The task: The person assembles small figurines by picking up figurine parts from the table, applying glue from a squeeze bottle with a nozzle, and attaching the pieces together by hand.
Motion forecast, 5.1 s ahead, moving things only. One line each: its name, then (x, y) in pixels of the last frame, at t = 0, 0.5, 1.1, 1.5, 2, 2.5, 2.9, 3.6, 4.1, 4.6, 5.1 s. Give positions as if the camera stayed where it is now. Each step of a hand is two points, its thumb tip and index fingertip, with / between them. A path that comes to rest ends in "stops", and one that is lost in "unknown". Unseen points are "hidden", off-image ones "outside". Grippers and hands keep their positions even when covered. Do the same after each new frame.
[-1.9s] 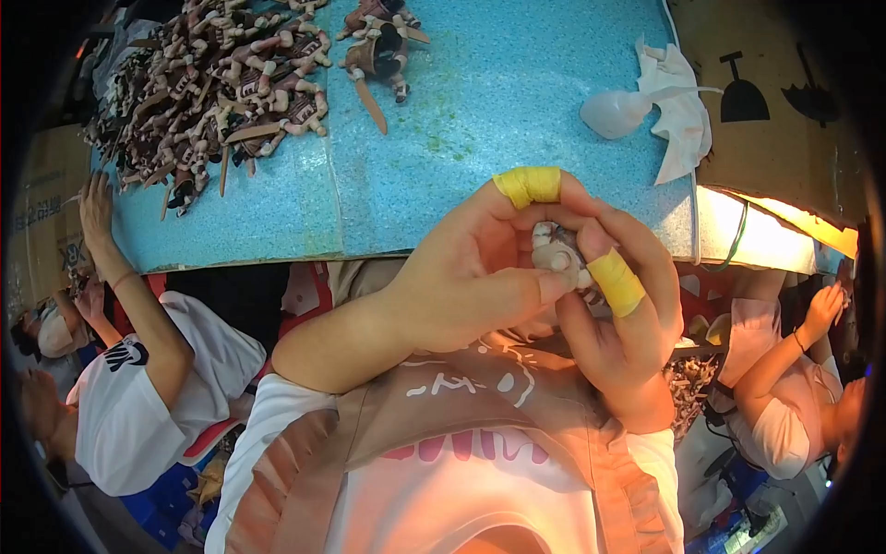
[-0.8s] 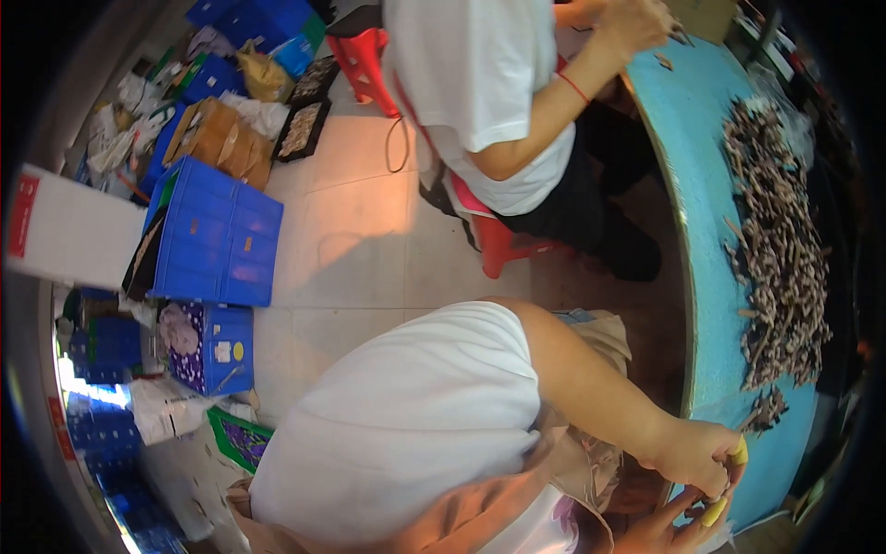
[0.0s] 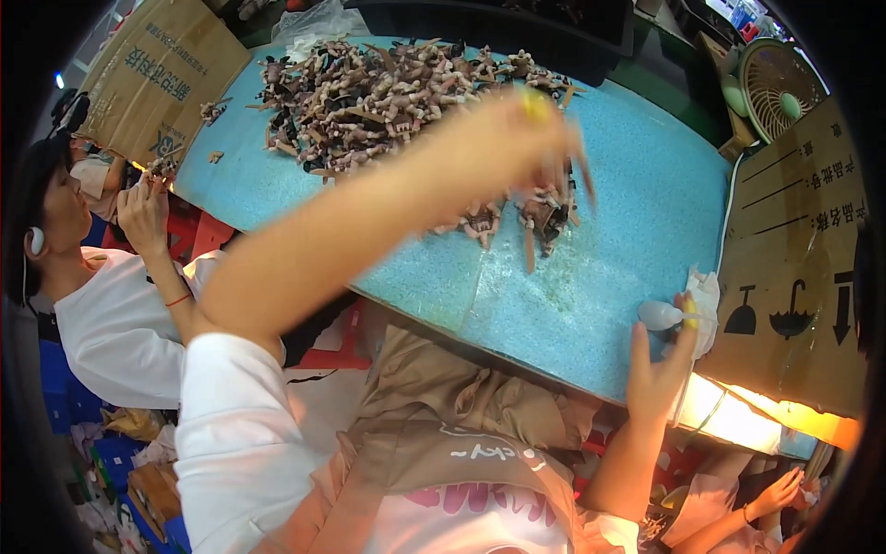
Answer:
small brown and cream figurine with sword: (545, 219) (559, 222) (604, 327) (601, 338) (582, 339) (581, 340) (581, 340) (585, 342) (586, 335) (569, 325) (592, 359)
translucent glue squeeze bottle with nozzle: (658, 316) (668, 323) (652, 393) (649, 464) (617, 468) (614, 466) (622, 460) (633, 456) (680, 396) (645, 314) (645, 314)
left hand: (583, 147)/(572, 162) (557, 252)/(545, 210) (577, 326)/(606, 300) (591, 370)/(599, 328) (590, 361)/(598, 325) (581, 360)/(593, 325) (578, 359)/(593, 324) (581, 359)/(596, 325) (592, 355)/(601, 317) (560, 325)/(563, 289) (580, 360)/(591, 323)
right hand: (650, 328)/(687, 301) (652, 322)/(672, 303) (646, 414)/(663, 363) (658, 479)/(692, 455) (591, 482)/(622, 489) (581, 477)/(616, 485) (593, 477)/(628, 478) (624, 476)/(636, 482) (689, 410)/(698, 394) (643, 336)/(681, 327) (739, 315)/(737, 307)

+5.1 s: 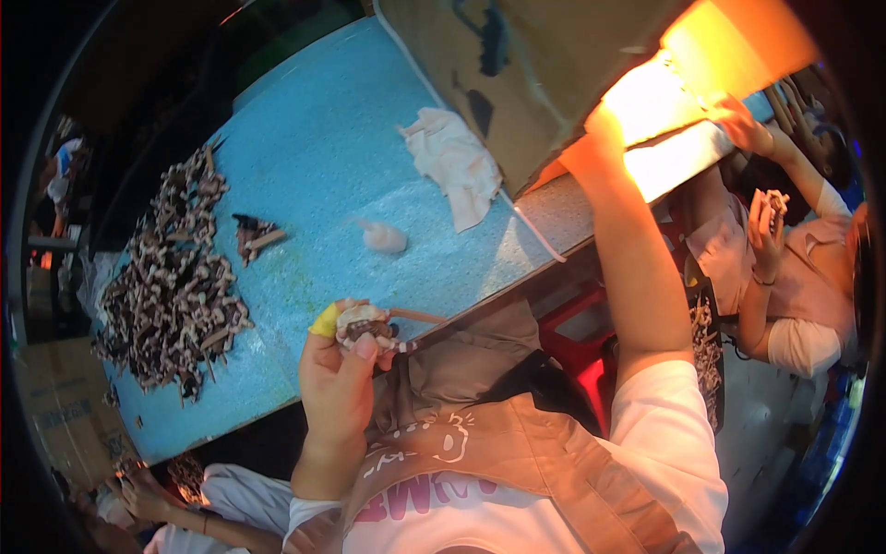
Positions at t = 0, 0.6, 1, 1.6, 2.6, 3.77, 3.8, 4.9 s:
small brown and cream figurine with sword: (365, 331) (409, 335) (407, 341) (396, 351) (409, 333) (401, 341) (398, 342) hidden
translucent glue squeeze bottle with nozzle: (383, 238) (383, 238) (383, 238) (383, 238) (383, 238) (383, 238) (383, 238) (404, 235)
left hand: (366, 338)/(355, 295) (415, 355)/(404, 314) (409, 358)/(403, 315) (402, 374)/(397, 328) (402, 366)/(399, 297) (393, 368)/(378, 283) (390, 365)/(377, 281) (95, 147)/(97, 135)
right hand: (539, 99)/(535, 93) (442, 338)/(438, 318) (436, 340)/(438, 321) (433, 364)/(423, 325) (428, 371)/(406, 291) (424, 354)/(400, 309) (424, 353)/(396, 315) (416, 247)/(413, 217)

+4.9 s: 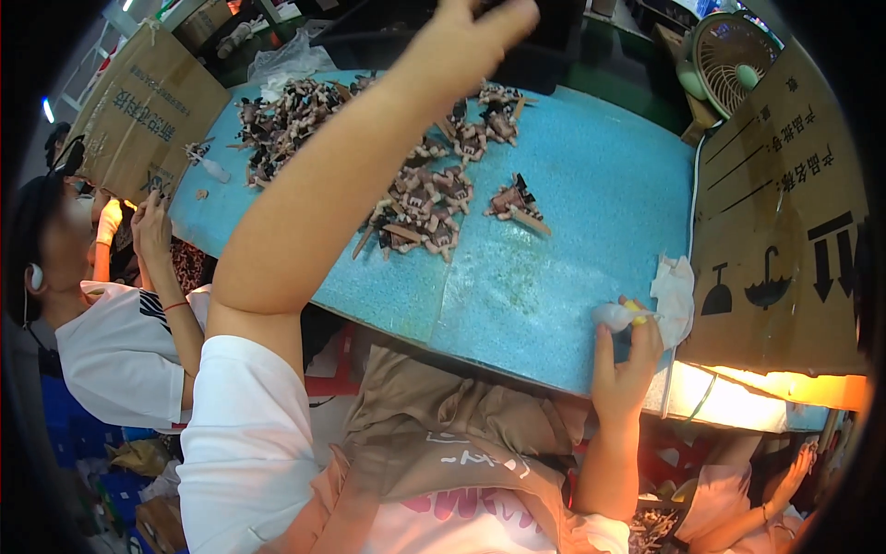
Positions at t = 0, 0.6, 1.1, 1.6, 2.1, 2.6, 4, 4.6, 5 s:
small brown and cream figurine with sword: (514, 202) (562, 325) (560, 329) (558, 345) (559, 345) (558, 345) (556, 346) (556, 345) (545, 328)
translucent glue squeeze bottle with nozzle: (615, 317) (621, 372) (635, 400) (600, 461) (598, 453) (599, 457) (600, 446) (616, 450) (628, 343)
left hand: (537, 11)/outside (569, 333)/(578, 316) (576, 336)/(580, 339) (558, 370)/(568, 331) (563, 369)/(573, 332) (563, 368)/(572, 329) (554, 366)/(565, 330) (554, 366)/(564, 330) (544, 348)/(548, 311)
right hand: (606, 329)/(622, 310) (615, 396)/(627, 347) (638, 426)/(660, 374) (594, 490)/(616, 486) (593, 481)/(611, 478) (603, 491)/(602, 484) (584, 476)/(610, 468) (607, 478)/(631, 460) (609, 350)/(628, 335)

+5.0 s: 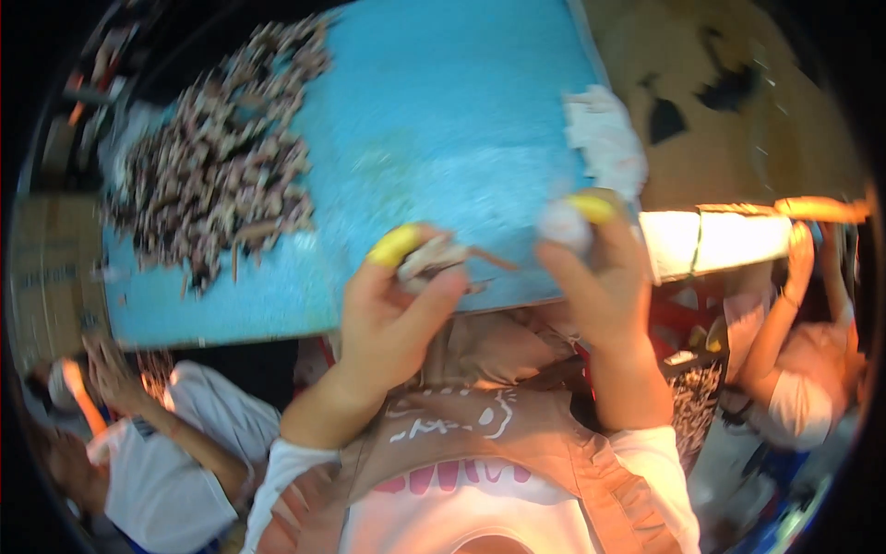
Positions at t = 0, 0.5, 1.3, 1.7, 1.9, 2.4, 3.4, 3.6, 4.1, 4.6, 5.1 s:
small brown and cream figurine with sword: (435, 262) (428, 248) (495, 254) (475, 255) (475, 255) (496, 273) (498, 296) (499, 293) (503, 303) (501, 318) (508, 280)
translucent glue squeeze bottle with nozzle: (565, 226) (524, 182) stops
left hand: (456, 281)/(441, 233) (438, 259)/(423, 217) (518, 266)/(514, 226) (496, 272)/(492, 229) (494, 274)/(490, 232) (511, 298)/(518, 248) (504, 316)/(505, 274) (500, 315)/(502, 269) (489, 334)/(502, 279) (488, 325)/(498, 285) (494, 306)/(501, 240)
right hand: (547, 243)/(563, 213) (709, 198)/(741, 191) (680, 58)/(684, 38) (740, 137)/(745, 123) (748, 144)/(755, 130) (621, 266)/(619, 244) (540, 302)/(552, 284) (544, 299)/(569, 269) (523, 314)/(542, 306) (525, 314)/(528, 288) (500, 324)/(520, 243)

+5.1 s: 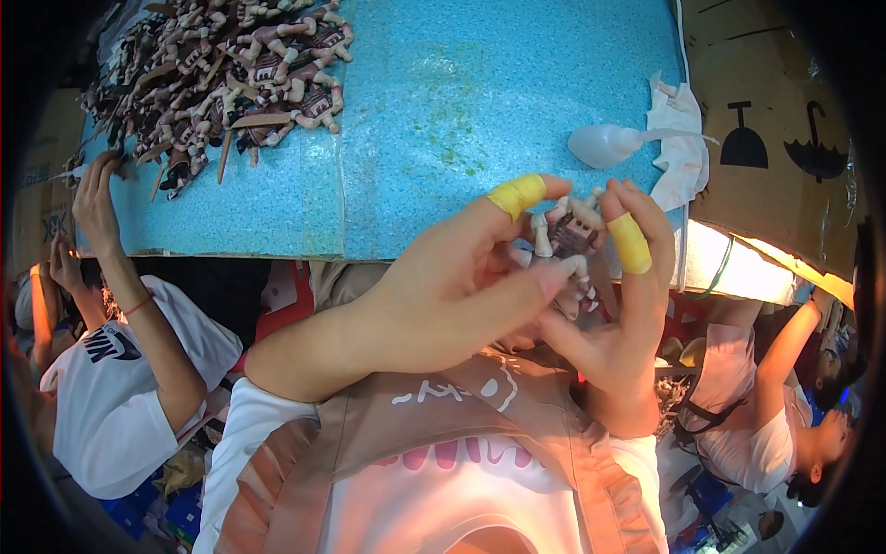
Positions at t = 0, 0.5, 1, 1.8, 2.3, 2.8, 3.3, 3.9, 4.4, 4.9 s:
small brown and cream figurine with sword: (569, 245) (566, 279) (569, 284) (562, 288) (565, 298) (565, 301) (565, 301) (573, 274) (578, 296) (571, 310)
left hand: (552, 272)/(566, 198) (550, 333)/(552, 219) (565, 342)/(560, 224) (563, 351)/(558, 230) (558, 364)/(565, 245) (561, 369)/(563, 248) (560, 368)/(563, 248) (587, 315)/(568, 210) (596, 323)/(578, 224) (597, 335)/(568, 230)
right hand: (541, 291)/(599, 210) (541, 330)/(589, 225) (539, 337)/(592, 240) (533, 359)/(588, 239) (529, 362)/(589, 255) (534, 363)/(591, 254) (533, 361)/(593, 255) (583, 364)/(616, 202) (554, 412)/(576, 215) (520, 415)/(569, 239)

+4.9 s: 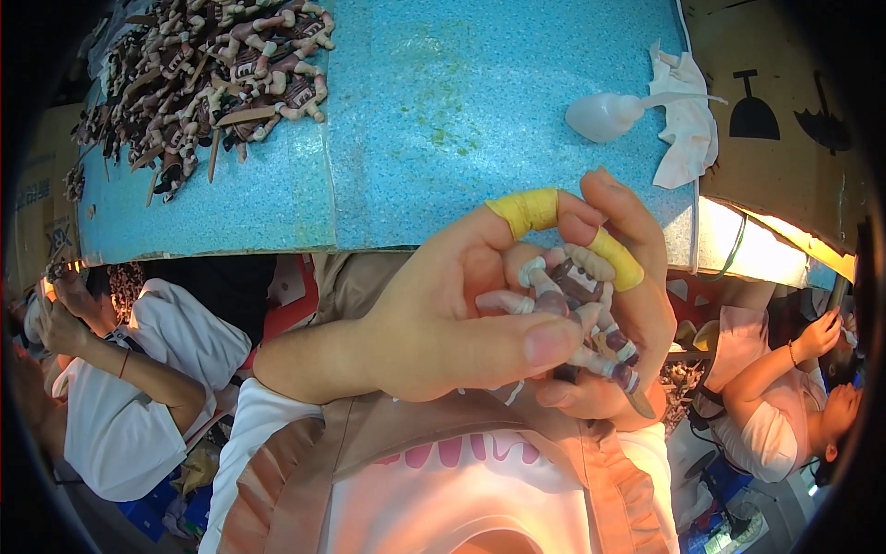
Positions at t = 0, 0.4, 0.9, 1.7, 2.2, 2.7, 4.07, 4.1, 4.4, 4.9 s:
small brown and cream figurine with sword: (572, 296) (571, 271) (539, 263) (562, 283) (606, 297) (584, 299) (612, 281) (611, 279) (609, 273) (605, 264)
translucent glue squeeze bottle with nozzle: (602, 116) (602, 116) (602, 116) (602, 116) (602, 116) (602, 116) (635, 121) (631, 120) (683, 152) (687, 181)
left hand: (593, 327)/(568, 210) (556, 321)/(571, 187) (532, 292)/(546, 191) (562, 349)/(573, 195) (597, 358)/(622, 191) (594, 333)/(596, 189) (598, 298)/(607, 153) (598, 298)/(606, 153) (604, 292)/(608, 154) (598, 261)/(599, 155)
right hand: (522, 409)/(569, 219) (565, 361)/(661, 173) (531, 283)/(557, 204) (565, 333)/(610, 221) (611, 321)/(648, 274) (604, 322)/(623, 294) (578, 137)/(623, 91) (575, 134)/(618, 90) (625, 146)/(644, 127) (628, 178)/(673, 136)

